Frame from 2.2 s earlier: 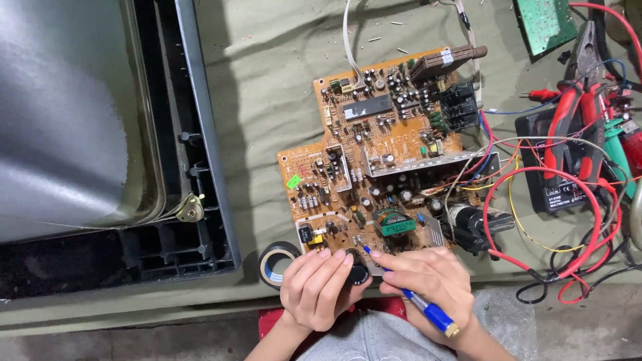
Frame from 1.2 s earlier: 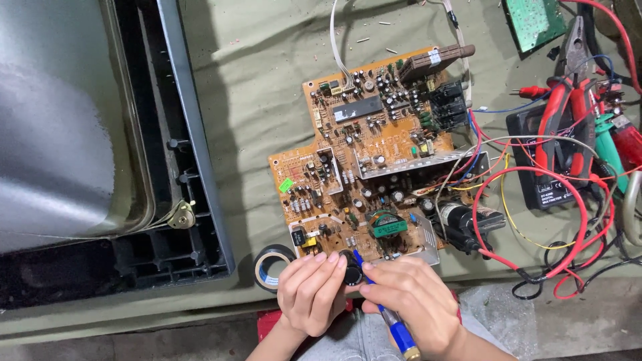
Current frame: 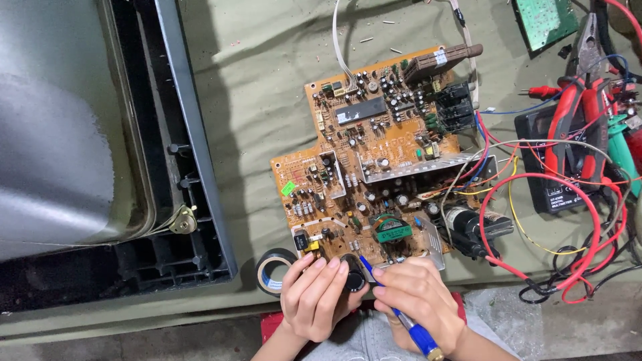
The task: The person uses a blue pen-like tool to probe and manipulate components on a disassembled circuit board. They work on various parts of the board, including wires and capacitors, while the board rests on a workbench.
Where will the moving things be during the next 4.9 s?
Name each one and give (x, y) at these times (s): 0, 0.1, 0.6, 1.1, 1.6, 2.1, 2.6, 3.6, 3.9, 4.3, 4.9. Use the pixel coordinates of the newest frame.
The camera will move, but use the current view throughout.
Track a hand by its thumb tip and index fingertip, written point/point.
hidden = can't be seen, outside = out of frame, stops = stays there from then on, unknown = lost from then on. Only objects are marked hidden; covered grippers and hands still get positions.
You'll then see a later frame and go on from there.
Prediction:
left hand: (364, 284)/(344, 268) (365, 282)/(346, 267) (375, 296)/(360, 283) (375, 291)/(375, 284) (380, 291)/(381, 284) (381, 285)/(380, 282) (381, 292)/(381, 282) (380, 286)/(380, 282) (380, 287)/(380, 282) (378, 288)/(380, 282) (377, 295)/(379, 283)
right hand: (380, 305)/(377, 290) (379, 303)/(377, 291) (386, 342)/(367, 288) (381, 325)/(378, 304) (381, 322)/(382, 304) (396, 316)/(388, 301) (395, 324)/(387, 305) (394, 321)/(389, 298) (396, 318)/(391, 295) (393, 320)/(388, 300) (394, 328)/(385, 305)

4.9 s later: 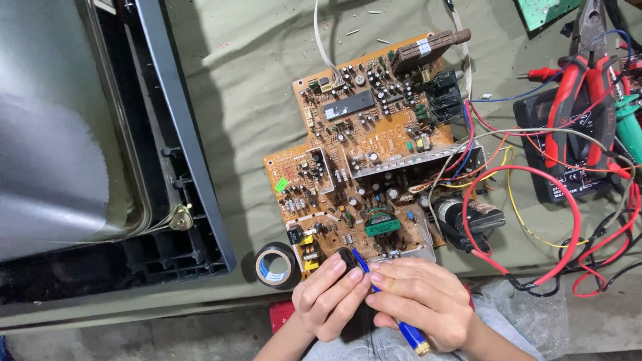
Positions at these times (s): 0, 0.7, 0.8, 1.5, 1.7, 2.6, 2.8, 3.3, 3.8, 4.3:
blue pen-like tool with gold cap: (388, 301) (402, 337) (410, 353) outside outside outside (452, 354) (407, 273) (367, 239) (362, 242)
left hand: (365, 289)/(366, 278) (286, 308)/(284, 292) (279, 306)/(283, 290) (282, 322)/(283, 313) (301, 348)/(303, 337) (389, 313)/(380, 287) (392, 312)/(373, 270) (339, 315)/(347, 294) (299, 315)/(307, 294) (291, 283)/(295, 273)
right hand: (377, 321)/(370, 299) outside/(394, 329) outside/(409, 344) outside outside outside/(428, 355) (440, 348)/(438, 332) (379, 266)/(381, 251) (339, 227)/(342, 229) (336, 234)/(341, 233)

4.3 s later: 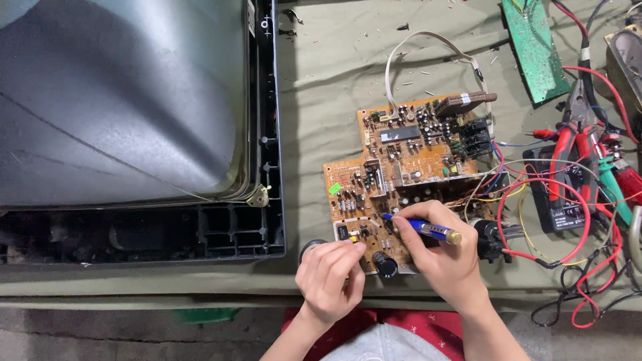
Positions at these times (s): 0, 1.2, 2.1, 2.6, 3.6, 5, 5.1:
blue pen-like tool with gold cap: (420, 227) (423, 230) (412, 232) (405, 229) (402, 236) stops
right hand: (399, 219)/(402, 219) (400, 220)/(400, 222) (389, 226)/(390, 221) (385, 227)/(384, 216) (382, 232)/(378, 229) stops

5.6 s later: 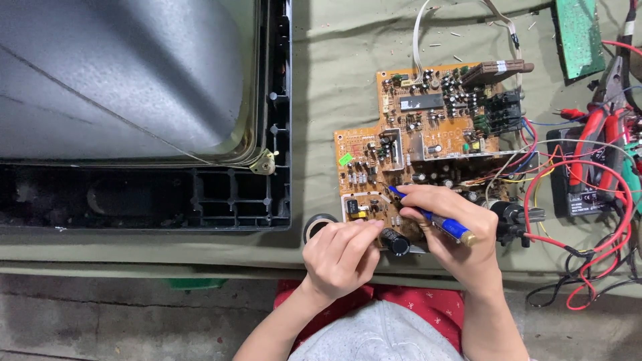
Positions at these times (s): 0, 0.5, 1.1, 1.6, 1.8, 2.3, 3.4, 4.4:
blue pen-like tool with gold cap: (430, 214) (433, 211) (434, 213) (433, 211) (432, 212) (432, 211) (425, 229) (421, 227)
left hand: (371, 238)/(378, 224) (370, 236)/(380, 226) (374, 239)/(381, 223) (374, 239)/(382, 223) (374, 239)/(382, 223) (374, 237)/(382, 224) (400, 252)/(362, 191) (410, 248)/(368, 184)
right hand: (408, 209)/(402, 205) (409, 206)/(403, 204) (411, 208)/(407, 201) (410, 207)/(405, 198) (410, 209)/(406, 202) (410, 209)/(406, 202) (401, 224)/(394, 217) (404, 233)/(398, 213)

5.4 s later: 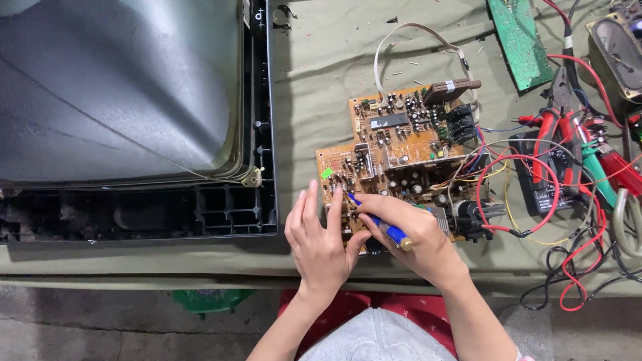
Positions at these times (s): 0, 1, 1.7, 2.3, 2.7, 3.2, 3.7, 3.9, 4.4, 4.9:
blue pen-like tool with gold cap: (378, 220) (379, 218) (380, 216) (392, 213) stops
left hand: (373, 238)/(339, 191) (372, 234)/(336, 189) (372, 233)/(339, 189) (375, 231)/(339, 188) (375, 225)/(342, 190) (376, 221)/(340, 185) (373, 219)/(344, 185) stops
right hand: (365, 217)/(352, 207) (362, 216)/(351, 207) (365, 214)/(353, 204) (372, 211)/(361, 198) stops

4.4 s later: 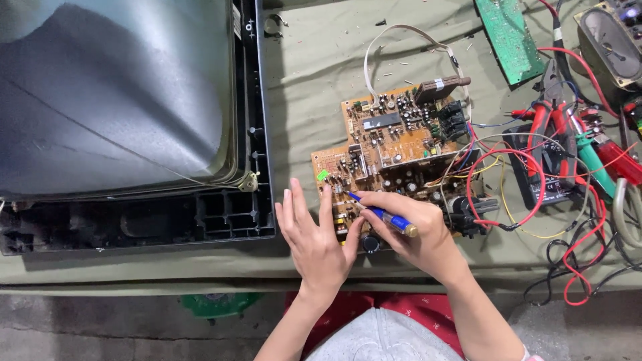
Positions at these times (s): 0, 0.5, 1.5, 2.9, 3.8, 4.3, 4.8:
left hand: (365, 216)/(327, 188) (363, 215)/(331, 186) (359, 216)/(325, 186) (367, 222)/(342, 186) (351, 217)/(320, 191) (346, 215)/(323, 188) (345, 214)/(325, 190)

